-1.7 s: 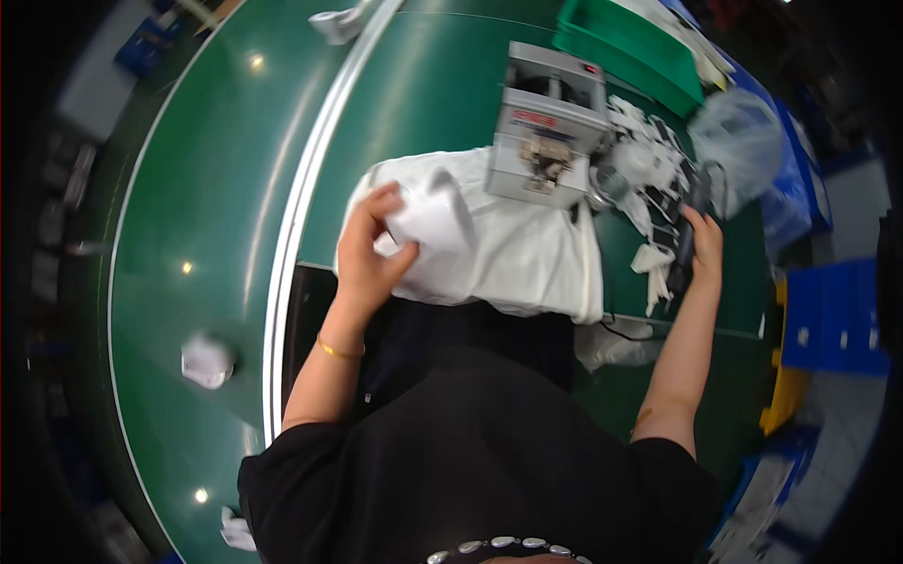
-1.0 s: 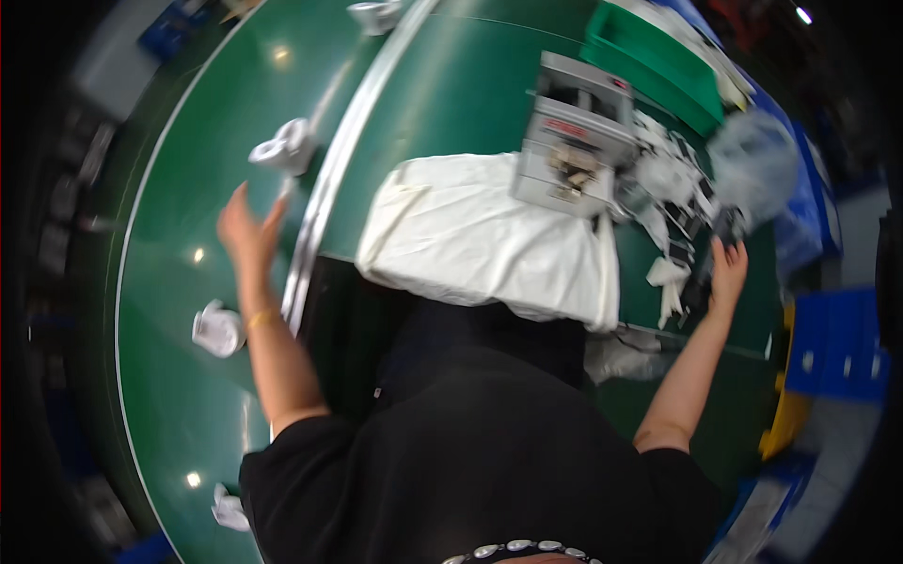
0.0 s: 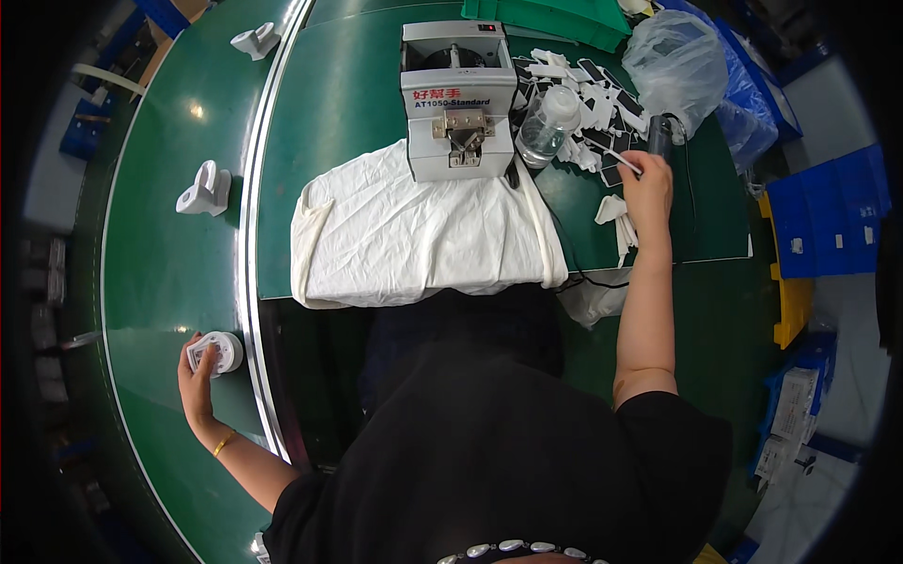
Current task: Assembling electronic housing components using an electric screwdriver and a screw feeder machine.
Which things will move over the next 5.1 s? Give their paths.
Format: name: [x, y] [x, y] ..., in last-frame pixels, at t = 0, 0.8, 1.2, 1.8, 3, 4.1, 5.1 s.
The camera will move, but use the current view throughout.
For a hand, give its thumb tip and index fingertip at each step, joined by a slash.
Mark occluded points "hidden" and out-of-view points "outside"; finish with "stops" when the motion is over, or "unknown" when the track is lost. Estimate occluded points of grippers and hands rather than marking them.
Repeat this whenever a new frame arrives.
white plastic housing: [216, 352] [452, 220] [465, 267] [449, 263] [449, 273] [470, 273] [467, 279]
dark electric screwdriver: [659, 149] [659, 149] [659, 149] [659, 149] [659, 149] [659, 149] [639, 125]
small white battery cover: [624, 161] [479, 167] [479, 196] [457, 273] [455, 291] [476, 286] [473, 292]
left hand: [206, 346]/[200, 332] [465, 267]/[427, 203] [486, 324]/[456, 215] [481, 311]/[441, 212] [444, 281]/[448, 231] [484, 319]/[454, 220] [475, 318]/[486, 280]
right hand: [623, 166]/[628, 153] [504, 199]/[491, 165] [494, 213]/[484, 187] [471, 263]/[466, 233] [463, 270]/[471, 213] [478, 255]/[471, 222] [635, 100]/[648, 52]

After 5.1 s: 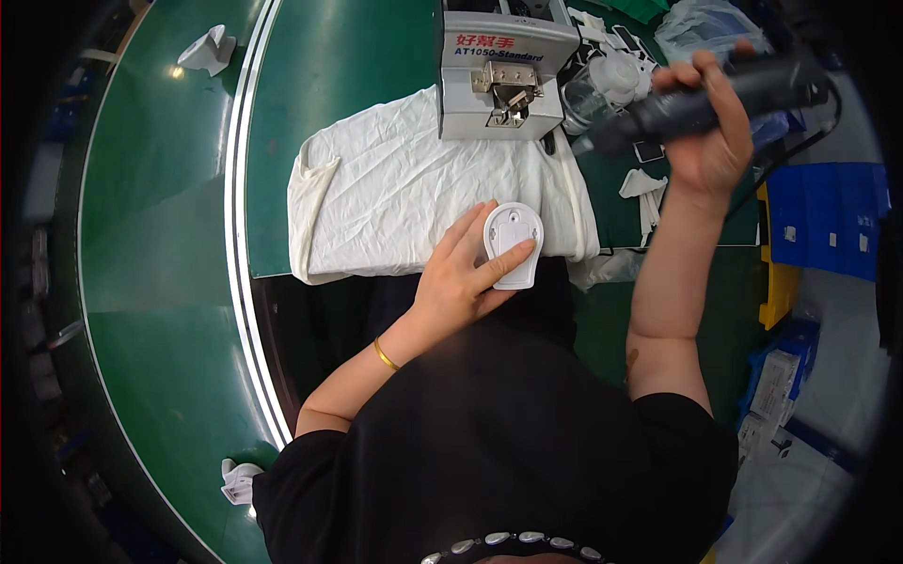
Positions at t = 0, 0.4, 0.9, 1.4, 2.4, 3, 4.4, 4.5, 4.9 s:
dark electric screwdriver: [705, 107] [569, 11] [611, 2] [690, 178] [654, 164] [715, 130] [674, 130] stops
small white rag: [643, 192] [643, 192] [643, 192] [643, 192] [643, 192] [643, 192] [624, 187] [589, 182] [517, 168]
right hand: [718, 87]/[727, 44] outside outside [586, 172]/[622, 88] [582, 165]/[606, 89] [703, 98]/[701, 102] [618, 190]/[624, 182] [590, 202]/[589, 192] [538, 176]/[526, 172]

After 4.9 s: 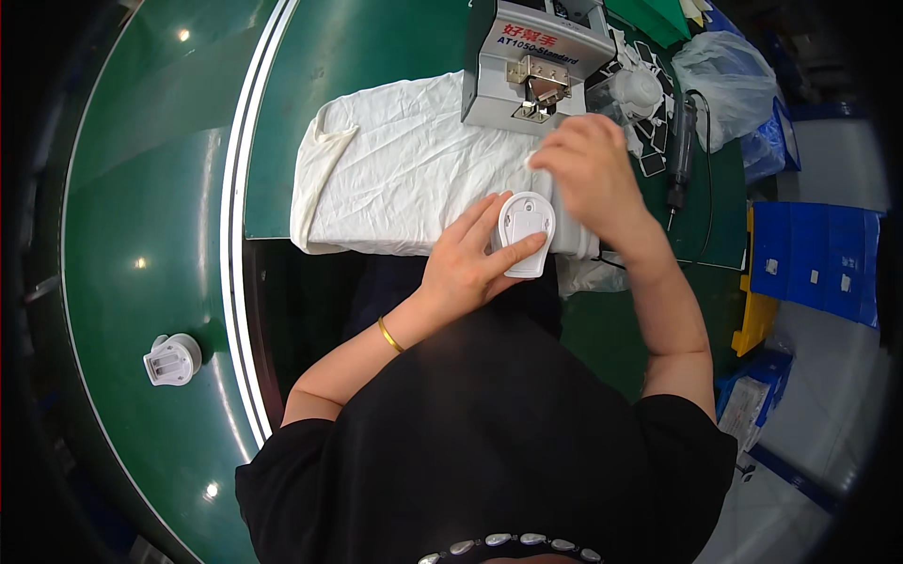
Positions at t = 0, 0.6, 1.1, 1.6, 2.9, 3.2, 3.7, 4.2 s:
white plastic housing: [526, 234] [494, 207] [353, 163] [184, 103] stops
white plastic housing: [172, 361] [172, 361] [172, 361] [172, 361] [572, 220] [565, 228] [556, 237] [547, 247]
small white battery cover: hidden hidden hidden hidden hidden [637, 122] [612, 185] [541, 255]
small white rag: [536, 161] [587, 167] stops
left hand: [517, 276]/[542, 237] [472, 197]/[459, 152] [322, 175]/[314, 136] [200, 162]/[144, 172] [549, 276]/[533, 145] [546, 280]/[531, 154] [531, 278]/[530, 163] [524, 286]/[530, 167]
right hand: [555, 172]/[544, 166] [529, 252]/[527, 201] [467, 258]/[472, 177] [487, 248]/[481, 213] [618, 157]/[626, 149] [633, 130]/[638, 121] [636, 182]/[631, 156] [549, 250]/[545, 221]

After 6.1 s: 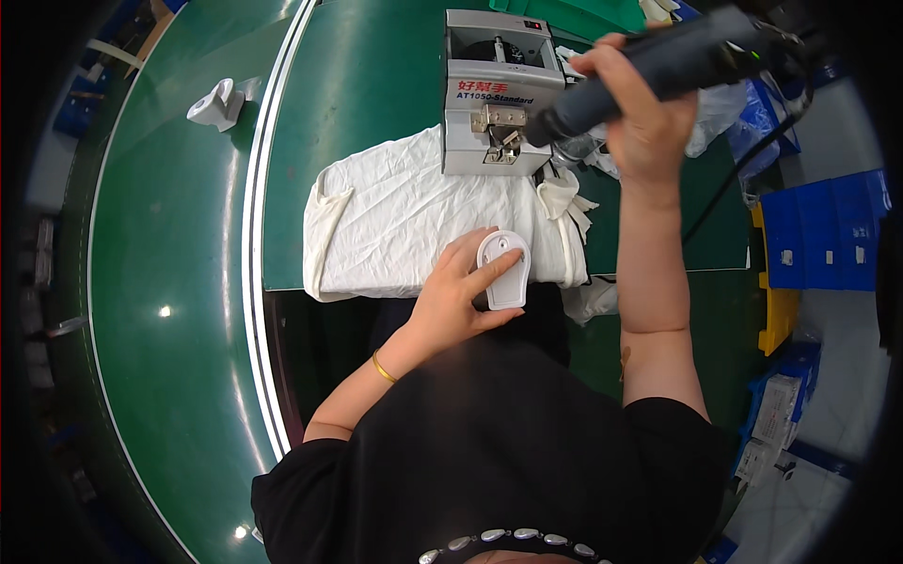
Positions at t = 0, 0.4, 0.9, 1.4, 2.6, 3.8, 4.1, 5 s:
white plastic housing: [504, 268] [499, 269] [502, 271] [505, 270] [505, 266] [184, 235] [190, 202] [190, 202]
white plastic housing: hidden hidden hidden hidden [237, 481] [237, 481] [237, 481] [262, 348]
dark electric screwdriver: [642, 78] [531, 51] [621, 162] [617, 198] [643, 157] [670, 195] [673, 199] [674, 183]
left hand: [510, 310]/[520, 254] [509, 312]/[519, 256] [512, 310]/[519, 254] [513, 310]/[518, 256] [514, 311]/[527, 263] [210, 238]/[188, 245] [214, 250]/[179, 259] [269, 371]/[239, 323]
right hand: [603, 62]/[631, 25] [498, 47]/outside [547, 160]/[563, 104] [529, 204]/[549, 161] [585, 168]/[597, 111] [664, 164]/[669, 164] [669, 166]/[674, 167] [634, 151]/[636, 142]

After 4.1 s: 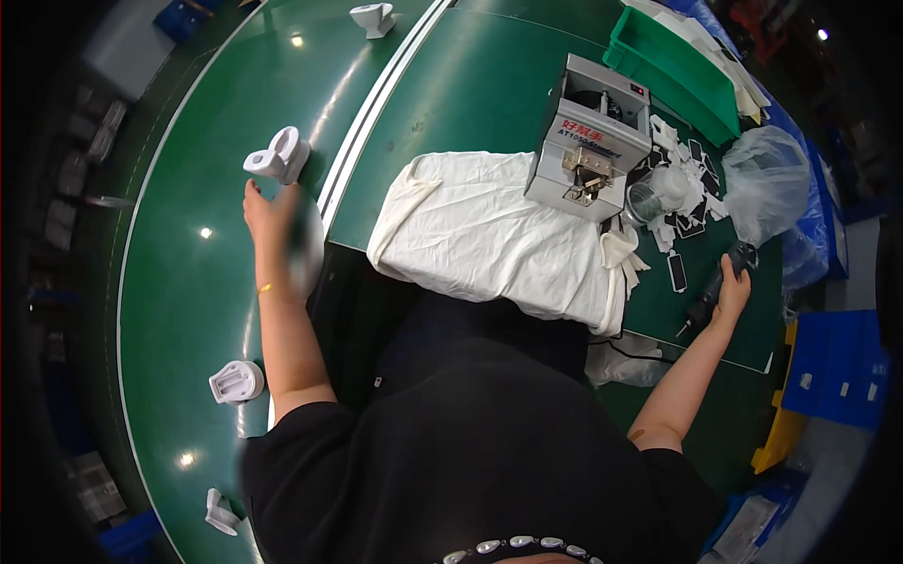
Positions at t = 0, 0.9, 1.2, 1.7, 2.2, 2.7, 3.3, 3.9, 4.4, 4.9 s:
white plastic housing: [236, 382] [314, 285] [528, 284] [553, 300] [554, 296] [560, 297] [566, 299] [582, 315] [578, 312] [576, 292]
dark electric screwdriver: [718, 286] [721, 270] stops
small white battery cover: [677, 272] [677, 272] [676, 261] [678, 252] [557, 310] [564, 311] [563, 317] [574, 350] [567, 346] [565, 310]
left hand: [292, 185]/[254, 181] [308, 308]/[298, 256] [508, 305]/[515, 233] [541, 339]/[541, 244] [550, 338]/[539, 246] [557, 340]/[540, 247] [565, 342]/[544, 250] [573, 359]/[548, 254] [568, 324]/[549, 255] [574, 347]/[561, 261]
right hand: [724, 255]/[729, 258] [695, 230]/[700, 222] [675, 265]/[686, 261] [680, 259]/[692, 229] [567, 300]/[567, 278] [578, 298]/[577, 279] [576, 298]/[579, 265] [586, 325]/[576, 285] [582, 319]/[573, 282] [721, 228]/[740, 227]

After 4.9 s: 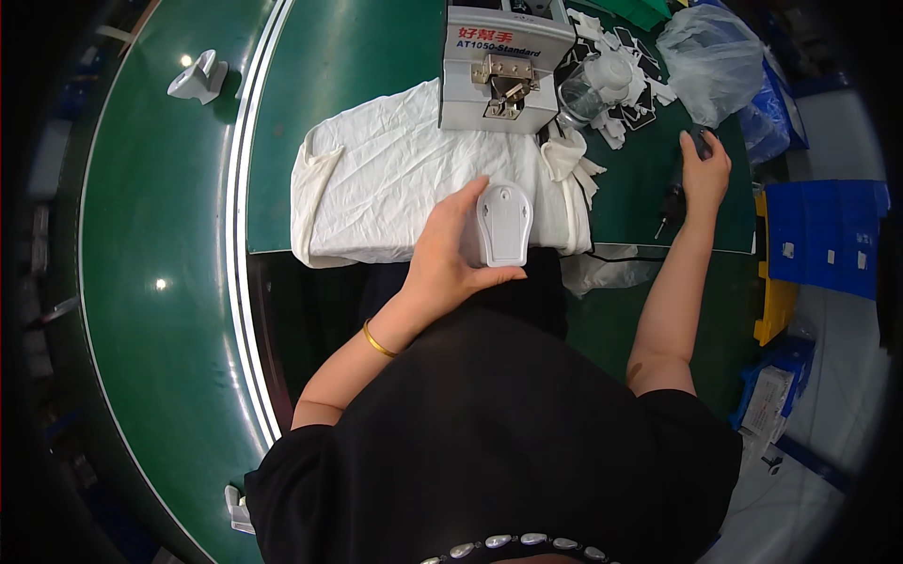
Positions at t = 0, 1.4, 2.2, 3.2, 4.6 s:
white plastic housing: [504, 224] [498, 221] [495, 222] [492, 221] [192, 150]
dark electric screwdriver: [686, 175] [499, 2] [570, 156] [562, 167] [667, 165]
left hand: [518, 274]/[490, 185] [505, 261]/[517, 223] [502, 261]/[513, 221] [497, 260]/[509, 219] [211, 161]/[196, 167]
right hand: [681, 135]/[702, 135] outside [549, 150]/[579, 88] [528, 161]/[558, 95] [668, 136]/[673, 131]

